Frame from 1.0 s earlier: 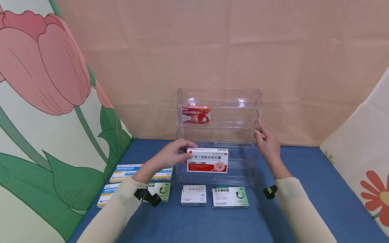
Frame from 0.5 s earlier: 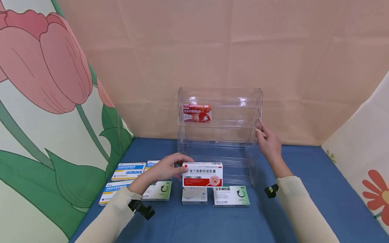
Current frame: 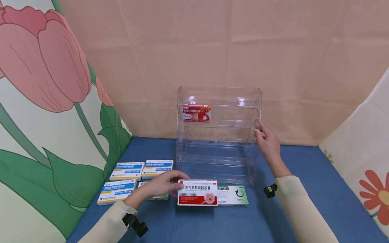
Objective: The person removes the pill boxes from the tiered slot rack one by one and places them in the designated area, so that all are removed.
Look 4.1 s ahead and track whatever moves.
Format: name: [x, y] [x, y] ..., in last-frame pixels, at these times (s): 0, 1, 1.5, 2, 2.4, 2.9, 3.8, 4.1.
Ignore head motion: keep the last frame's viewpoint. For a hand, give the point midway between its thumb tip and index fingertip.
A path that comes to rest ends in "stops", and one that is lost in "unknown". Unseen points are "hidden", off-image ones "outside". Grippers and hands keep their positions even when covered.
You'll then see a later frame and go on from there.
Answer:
white and red pill box: [198, 193] [191, 217] stops
left hand: [185, 183] [178, 205] [177, 206] [177, 190] [178, 169] [178, 144] [178, 114] [182, 108]

